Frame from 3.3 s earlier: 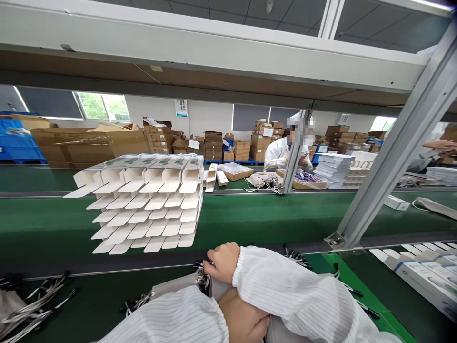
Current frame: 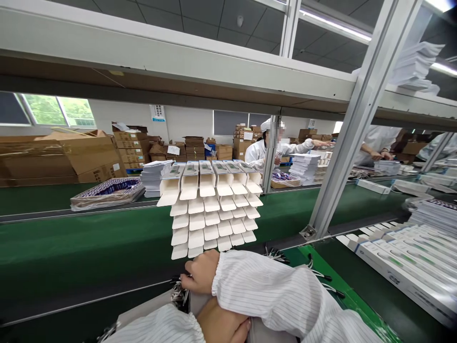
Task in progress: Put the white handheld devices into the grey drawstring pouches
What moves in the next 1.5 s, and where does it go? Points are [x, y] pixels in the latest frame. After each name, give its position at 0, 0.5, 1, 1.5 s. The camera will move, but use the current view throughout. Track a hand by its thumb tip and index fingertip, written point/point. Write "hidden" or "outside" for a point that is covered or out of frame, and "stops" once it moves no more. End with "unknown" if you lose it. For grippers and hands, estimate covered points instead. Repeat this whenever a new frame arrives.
left hand: [242, 326]/[264, 301] [252, 328]/[265, 307] stops
right hand: [183, 277]/[194, 272] [182, 277]/[193, 273] [188, 275]/[196, 285] [185, 278]/[190, 284]

